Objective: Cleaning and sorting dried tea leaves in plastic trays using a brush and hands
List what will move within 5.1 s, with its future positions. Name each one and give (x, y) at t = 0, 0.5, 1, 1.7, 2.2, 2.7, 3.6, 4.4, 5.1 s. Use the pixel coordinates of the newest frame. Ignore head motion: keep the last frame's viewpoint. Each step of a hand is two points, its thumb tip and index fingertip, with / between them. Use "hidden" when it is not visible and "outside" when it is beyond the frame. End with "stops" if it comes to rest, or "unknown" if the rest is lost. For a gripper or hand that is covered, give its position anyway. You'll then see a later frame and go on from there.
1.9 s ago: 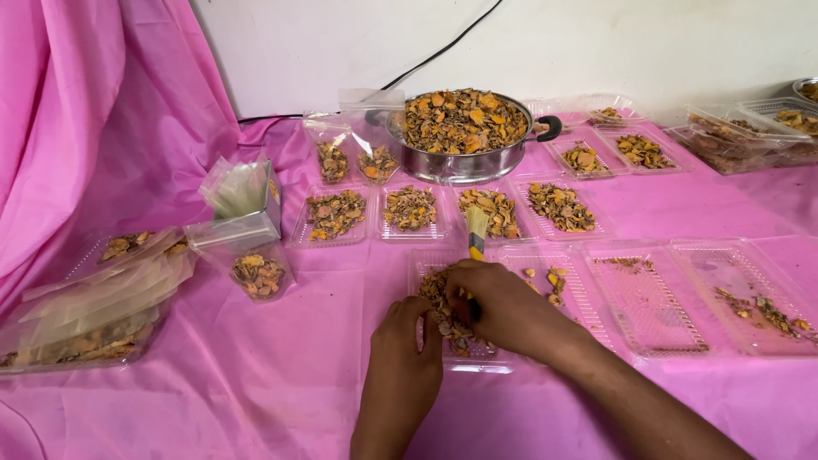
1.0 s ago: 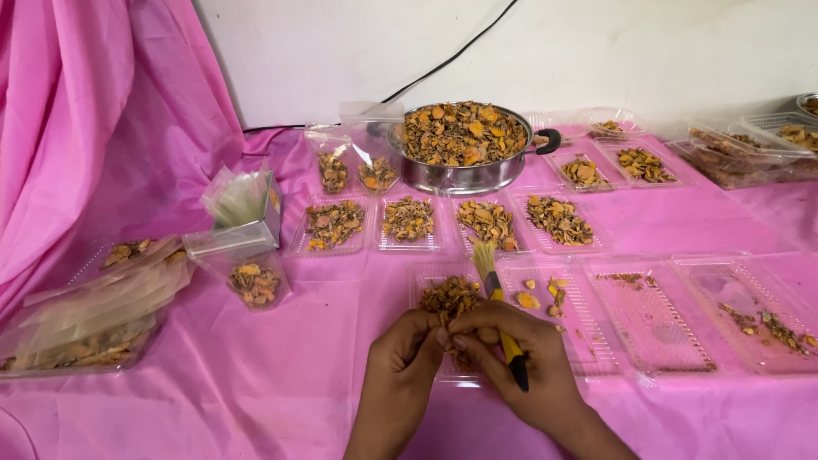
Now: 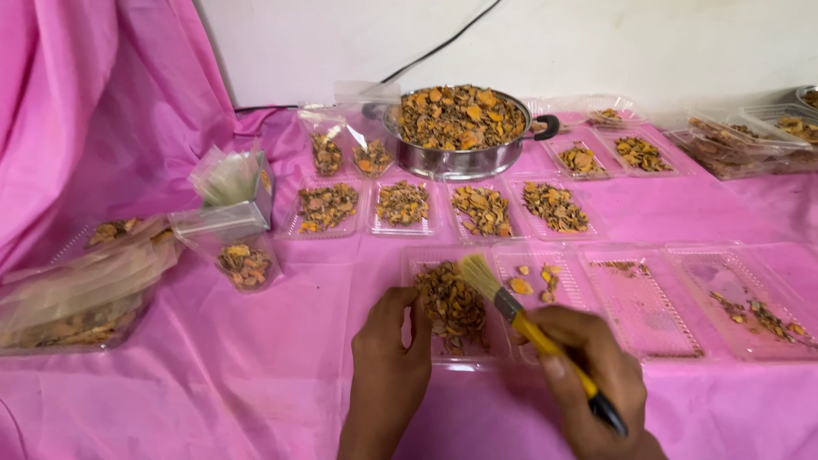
yellow and black paintbrush: (533, 335) (511, 367) (490, 364) (464, 293) (476, 288) (474, 297) (503, 368) (509, 312) (554, 261)
small dried tan leaf piece: (423, 294) (434, 297) (431, 299) (428, 303) (446, 312) (450, 314) hidden (455, 314) hidden
left hand: (420, 309)/(423, 302) (428, 309)/(435, 308) (427, 310)/(437, 317) (424, 311)/(432, 316) (441, 322)/(446, 315) (450, 334)/(446, 336) (441, 326)/(445, 314) (450, 335)/(448, 337) (416, 313)/(420, 307)
right hand: (554, 360)/(540, 315) (528, 377)/(510, 359) (504, 380)/(482, 356) (459, 325)/(442, 298) (463, 309)/(451, 312) (457, 310)/(448, 306) (510, 388)/(487, 344) (494, 329)/(472, 313) (525, 298)/(505, 277)

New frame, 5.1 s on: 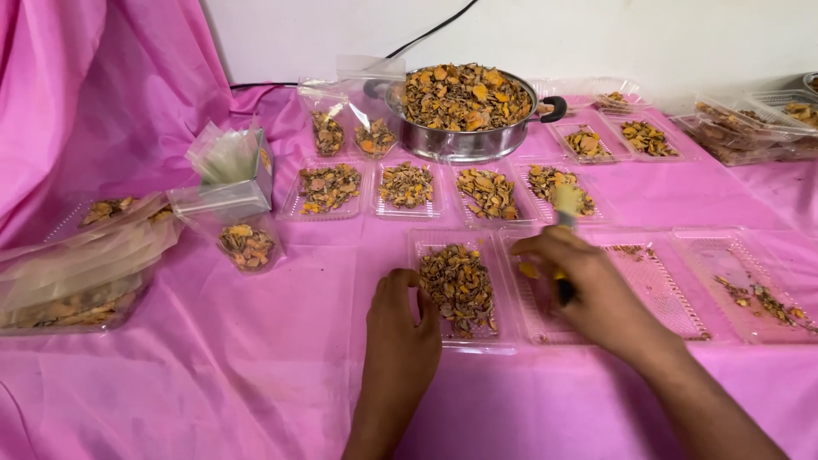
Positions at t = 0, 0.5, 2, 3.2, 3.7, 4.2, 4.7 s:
yellow and black paintbrush: (564, 243) (481, 241) (560, 311) (517, 288) (515, 312) (525, 329) (538, 364)
small dried brown leaf piece: hidden hidden (457, 297) (468, 299) (474, 308) (463, 310) hidden
left hand: (422, 294)/(426, 288) (423, 299)/(426, 299) (456, 309)/(456, 317) (461, 315)/(468, 311) (469, 317)/(472, 316) (457, 317)/(447, 328) (449, 314)/(444, 320)
right hand: (533, 280)/(513, 258) (483, 299)/(458, 293) (576, 324)/(533, 279) (482, 308)/(472, 274) (495, 327)/(487, 316) (521, 347)/(493, 320) (549, 373)/(522, 340)

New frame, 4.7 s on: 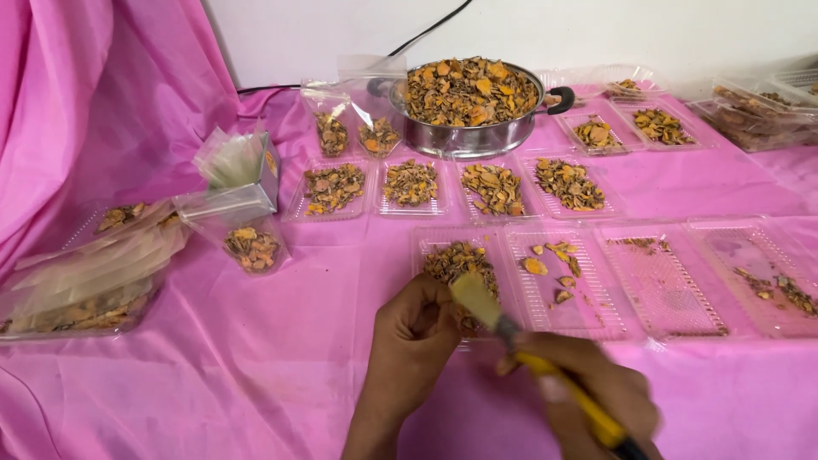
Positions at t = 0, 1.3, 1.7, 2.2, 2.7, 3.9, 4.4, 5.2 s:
yellow and black paintbrush: (541, 365) (500, 229) (470, 238) (491, 216) (490, 211) (482, 229) (477, 265) (530, 334)
left hand: (453, 313)/(448, 321) (422, 297)/(404, 272) (415, 301)/(409, 278) (418, 303)/(422, 292) (417, 302)/(425, 296) (444, 298)/(451, 290) (439, 305)/(437, 312) (435, 296)/(435, 306)
right hand: (551, 375)/(524, 341) (490, 279)/(459, 261) (472, 296)/(436, 284) (464, 257)/(448, 255) (471, 254)/(460, 256) (467, 287)/(471, 291) (452, 288)/(448, 296) (553, 354)/(519, 330)

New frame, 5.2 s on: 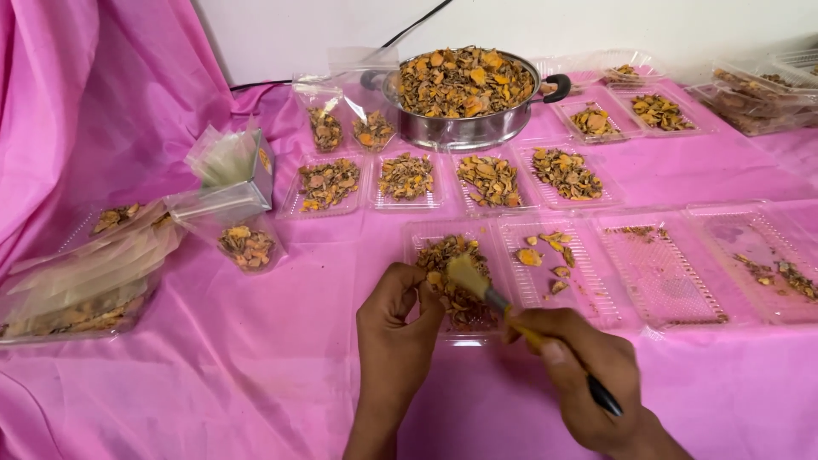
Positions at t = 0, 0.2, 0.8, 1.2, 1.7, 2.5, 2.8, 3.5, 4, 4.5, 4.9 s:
yellow and black paintbrush: (523, 327) (500, 348) (517, 339) (457, 266) (478, 265) (509, 356) (532, 339) (527, 342) (500, 273) (562, 212) (461, 190)
small dried orange leaf piece: (433, 279) (428, 277) (431, 279) (427, 281) (450, 291) (434, 282) (434, 282) (439, 288) (459, 297) hidden hidden
left hand: (429, 291)/(429, 300) (428, 294)/(429, 302) (428, 291)/(427, 302) (424, 292)/(425, 300) (448, 306)/(446, 314) (428, 290)/(433, 300) (426, 290)/(432, 297) (431, 295)/(438, 301) (454, 309)/(461, 306) (420, 303)/(428, 279) (419, 309)/(429, 288)
right hand: (546, 346)/(512, 323) (522, 370)/(490, 344) (542, 343)/(504, 335) (453, 302)/(432, 278) (458, 283)/(446, 270) (515, 362)/(489, 333) (533, 356)/(509, 314) (535, 360)/(513, 312) (472, 303)/(464, 292) (552, 243)/(509, 207) (469, 239)/(443, 241)

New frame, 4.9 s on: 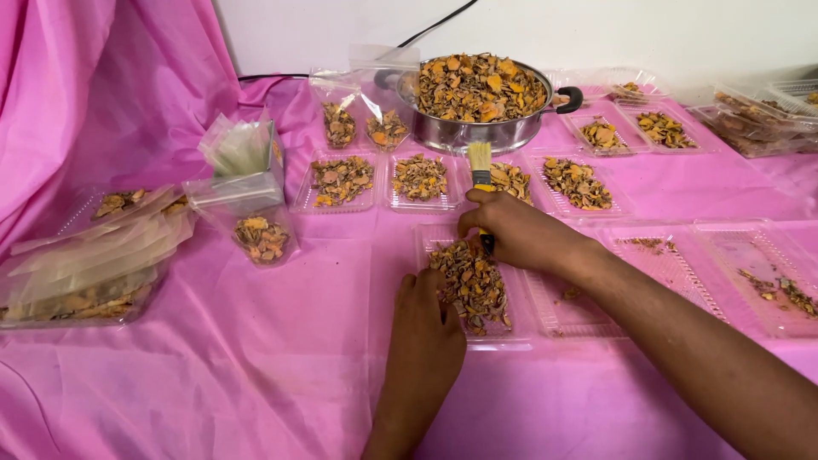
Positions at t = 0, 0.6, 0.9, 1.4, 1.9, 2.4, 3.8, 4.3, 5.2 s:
yellow and black paintbrush: (483, 193) (530, 224) (527, 260) (561, 325) (543, 359) (525, 353) (577, 285) (571, 267) (614, 281)
small dried orange-brown leaf piece: hidden (473, 256) (467, 278) (466, 278) (458, 275) hidden (534, 304) (509, 285) (472, 259)
left hand: (440, 309)/(449, 288) (449, 286)/(457, 277) (463, 289)/(471, 289) (462, 288)/(468, 295) (455, 283)/(462, 292) (457, 284)/(467, 286) (518, 309)/(525, 320) (523, 307)/(532, 306) (462, 276)/(471, 268)
right hand: (488, 242)/(462, 242) (484, 258)/(480, 256) (474, 288)/(477, 288) (584, 370)/(556, 303) (554, 364)/(525, 347) (537, 372)/(515, 343) (544, 312)/(547, 312) (533, 300)/(540, 289) (642, 295)/(597, 263)

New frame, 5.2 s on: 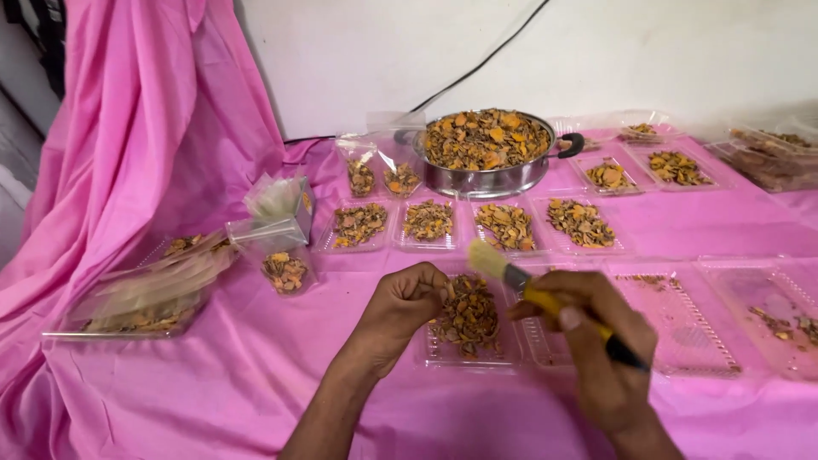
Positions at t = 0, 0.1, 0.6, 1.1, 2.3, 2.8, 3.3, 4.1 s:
yellow and black paintbrush: (548, 302) (507, 328) (536, 320) (550, 301) (545, 300) (529, 326) (517, 272) (486, 262)
small dried orange-brown leaf piece: (451, 289) (451, 287) (449, 280) (472, 260) (460, 281) (458, 286) (473, 285) hidden
left hand: (443, 304)/(448, 296) (443, 306)/(446, 300) (445, 284)/(447, 279) (467, 269)/(467, 261) (454, 289)/(457, 286) (453, 292)/(456, 288) (460, 297)/(464, 296) (440, 295)/(439, 296)
right hand: (567, 312)/(538, 287) (524, 341)/(493, 316) (552, 323)/(517, 311) (574, 319)/(546, 282) (563, 309)/(530, 291) (541, 319)/(517, 327) (504, 289)/(488, 288) (477, 306)/(470, 302)

